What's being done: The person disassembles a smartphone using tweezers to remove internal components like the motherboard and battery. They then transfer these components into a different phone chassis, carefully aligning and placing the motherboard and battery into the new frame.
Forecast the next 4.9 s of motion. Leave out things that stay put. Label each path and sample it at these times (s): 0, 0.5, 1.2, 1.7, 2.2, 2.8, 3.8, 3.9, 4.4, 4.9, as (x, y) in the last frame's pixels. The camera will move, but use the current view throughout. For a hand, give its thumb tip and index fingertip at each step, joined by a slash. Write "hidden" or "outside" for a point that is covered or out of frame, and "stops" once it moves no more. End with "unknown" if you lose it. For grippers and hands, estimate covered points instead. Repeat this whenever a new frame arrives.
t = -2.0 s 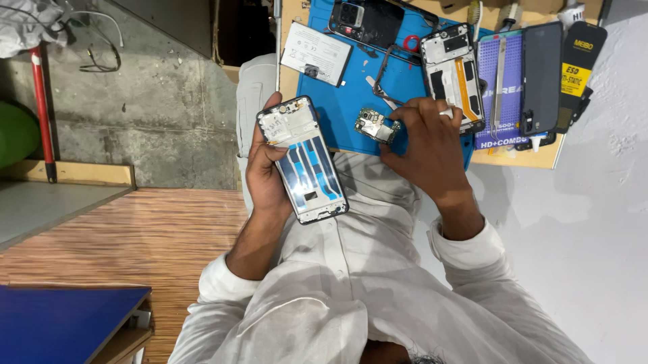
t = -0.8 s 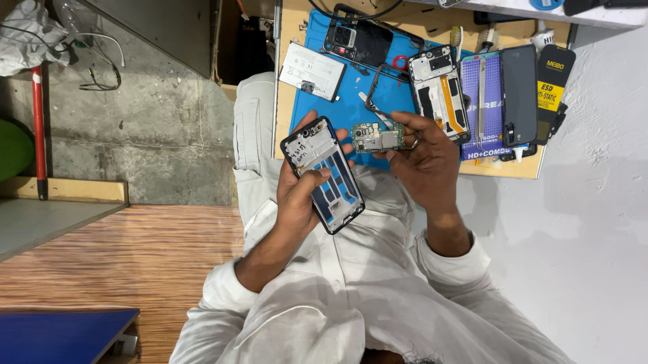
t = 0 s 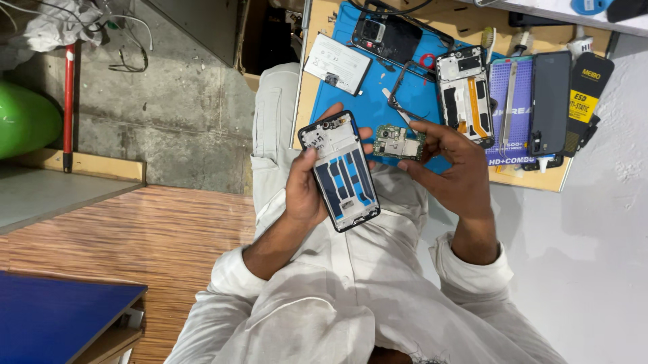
phone chassis with blue adhesive strips: (339, 171) (357, 185) (347, 181) (348, 179) (355, 185) (356, 187) (358, 197) stops
green phone motherboard: (399, 144) (376, 156) (465, 113) (419, 206) (357, 143) (356, 146) (363, 158) (363, 159) stops
left hand: (309, 146)/(338, 106) (296, 138)/(370, 120) (287, 138)/(355, 115) (287, 132)/(358, 109) (291, 132)/(365, 112) (296, 133)/(368, 116) (301, 145)/(381, 129) stops
right hand: (401, 166)/(411, 126) (378, 182)/(394, 140) (487, 133)/(436, 124) (434, 225)/(432, 188) (366, 170)/(373, 149) (364, 170)/(371, 149) (365, 186)/(365, 169) (364, 187)/(365, 168) (364, 183)/(365, 174) (362, 177)/(363, 173)

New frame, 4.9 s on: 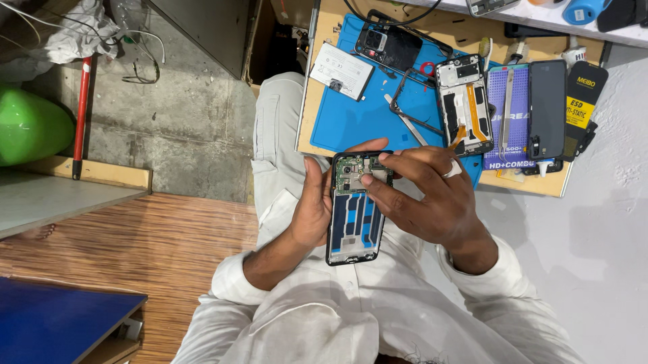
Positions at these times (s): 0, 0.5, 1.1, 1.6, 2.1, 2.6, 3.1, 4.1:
green phone motherboard: (362, 173) (363, 173) (366, 172) (410, 136) (409, 138) (400, 145) (396, 151) (380, 128)
left hand: (301, 157)/(379, 144) (300, 157)/(378, 145) (306, 153)/(378, 146) (307, 148)/(377, 140) (303, 149)/(373, 139) (338, 165)/(371, 149) (339, 167)/(368, 153) (330, 152)/(366, 145)
right hand: (362, 185)/(363, 181) (369, 187)/(368, 185) (374, 190)/(380, 176) (433, 141)/(425, 134) (430, 144)/(426, 134) (421, 150)/(419, 140) (414, 156)/(414, 146) (390, 131)/(393, 123)

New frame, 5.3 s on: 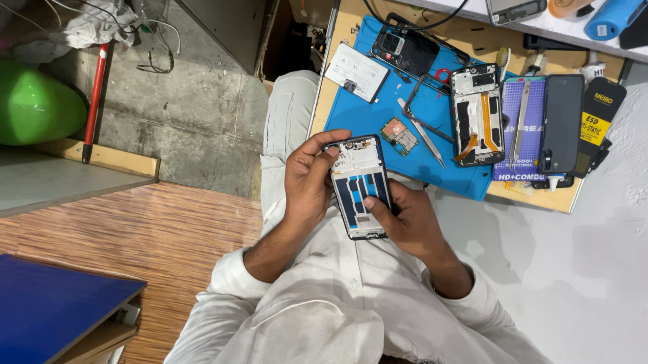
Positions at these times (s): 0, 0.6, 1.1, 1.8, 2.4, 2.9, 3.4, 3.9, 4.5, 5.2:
phone chassis with blue adhesive strips: (360, 187) (359, 188) (359, 187) (358, 190) (325, 177) (326, 179) (334, 184) (343, 191) (355, 204) (354, 206)
green phone motherboard: (399, 136) (399, 136) (399, 136) (399, 136) (399, 136) (393, 140) (405, 139) (416, 140) (350, 165) (349, 166)
left hand: (333, 149)/(347, 134) (336, 152)/(346, 134) (336, 152)/(346, 135) (335, 155)/(345, 135) (267, 134)/(326, 114) (270, 131)/(338, 117) (283, 132)/(354, 122) (300, 133)/(368, 132) (321, 144)/(366, 147) (324, 146)/(363, 152)
right hand: (366, 200)/(364, 198) (365, 201)/(365, 200) (365, 201)/(365, 201) (364, 202)/(363, 200) (392, 160)/(400, 152) (390, 150)/(408, 135) (421, 135)/(409, 131) (439, 151)/(420, 129) (358, 192)/(355, 169) (359, 187)/(357, 168)

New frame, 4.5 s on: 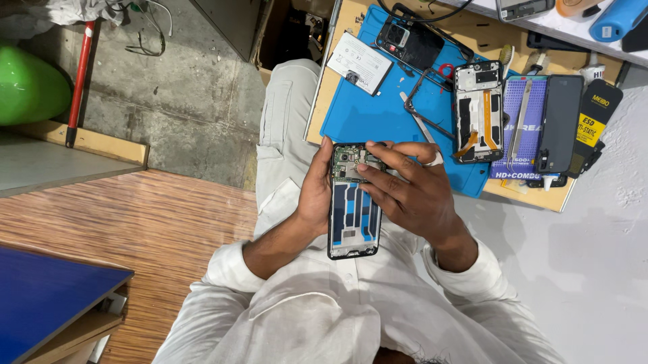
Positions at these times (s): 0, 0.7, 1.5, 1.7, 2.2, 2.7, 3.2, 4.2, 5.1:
phone chassis with blue adhesive strips: (356, 201) (356, 203) (355, 207) (355, 208) (358, 210) (360, 211) (356, 210) (360, 215) (360, 221)
green phone motherboard: (358, 163) (358, 164) (354, 163) (354, 164) (355, 166) (361, 169) (361, 168) (374, 184) (370, 191)
left hand: (324, 140)/(369, 144) (326, 142)/(366, 149) (317, 137)/(384, 136) (313, 140)/(382, 140) (315, 147)/(370, 154) (362, 189)/(383, 139) (359, 187)/(385, 140) (363, 195)/(380, 162) (367, 201)/(382, 168)
right hand: (361, 190)/(360, 166) (363, 185)/(362, 166) (360, 180)/(348, 171) (353, 192)/(351, 172) (342, 190)/(351, 172) (374, 191)/(357, 173) (418, 167)/(412, 135) (401, 178)/(390, 173) (387, 173)/(388, 180)

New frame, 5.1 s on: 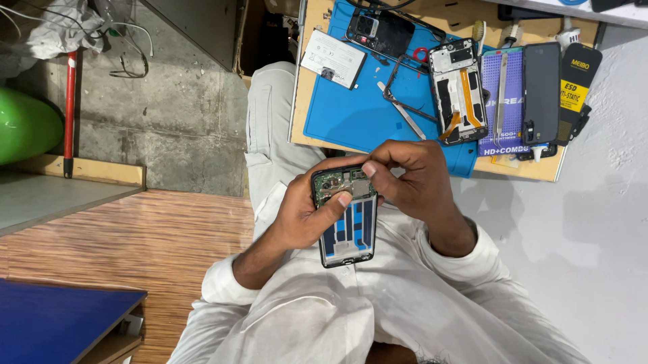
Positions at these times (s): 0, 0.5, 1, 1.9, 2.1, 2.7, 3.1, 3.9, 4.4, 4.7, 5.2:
phone chassis with blue adhesive strips: (345, 215) (348, 207) (349, 206) (346, 207) (343, 201) (346, 201) (348, 197) (344, 198) (341, 199) stops
green phone motherboard: (343, 186) (344, 170) (346, 170) (335, 173) (329, 165) (332, 170) (342, 183) (336, 188) (333, 174) stops
left hand: (348, 195)/(361, 160) (348, 181)/(357, 145) (353, 182)/(359, 144) (348, 178)/(350, 149) (340, 169)/(341, 140) (344, 173)/(342, 145) (353, 188)/(356, 162) (345, 184)/(348, 171) (340, 164)/(346, 152) stops
right hand: (367, 164)/(370, 171) (356, 171)/(361, 168) (359, 172)/(364, 165) (365, 173)/(358, 165) (381, 162)/(358, 150) (367, 173)/(357, 156) (365, 176)/(362, 168) (362, 186)/(355, 170) (342, 192)/(349, 180) stops

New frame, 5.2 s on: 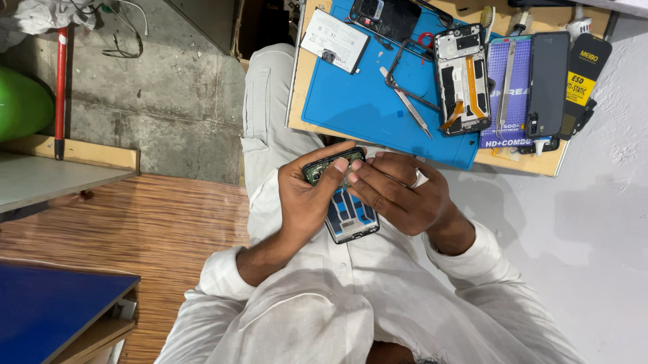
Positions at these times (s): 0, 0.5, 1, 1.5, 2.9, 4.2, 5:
phone chassis with blue adhesive strips: (342, 196) (344, 200) (347, 207) (347, 207) (345, 212) stops
green phone motherboard: (334, 168) (338, 174) (339, 182) (340, 187) (339, 195) (452, 121) (439, 124)
left hand: (344, 162)/(350, 145) (310, 167)/(352, 139) (282, 164)/(366, 145) (283, 168)/(369, 150) (279, 171)/(368, 153) (289, 135)/(361, 132) (288, 131)/(365, 129)
right hand: (347, 186)/(351, 175) (347, 190)/(354, 179) (352, 193)/(353, 187) (357, 196)/(359, 191) (356, 212)/(359, 204) (472, 137)/(457, 134) (455, 137)/(443, 136)

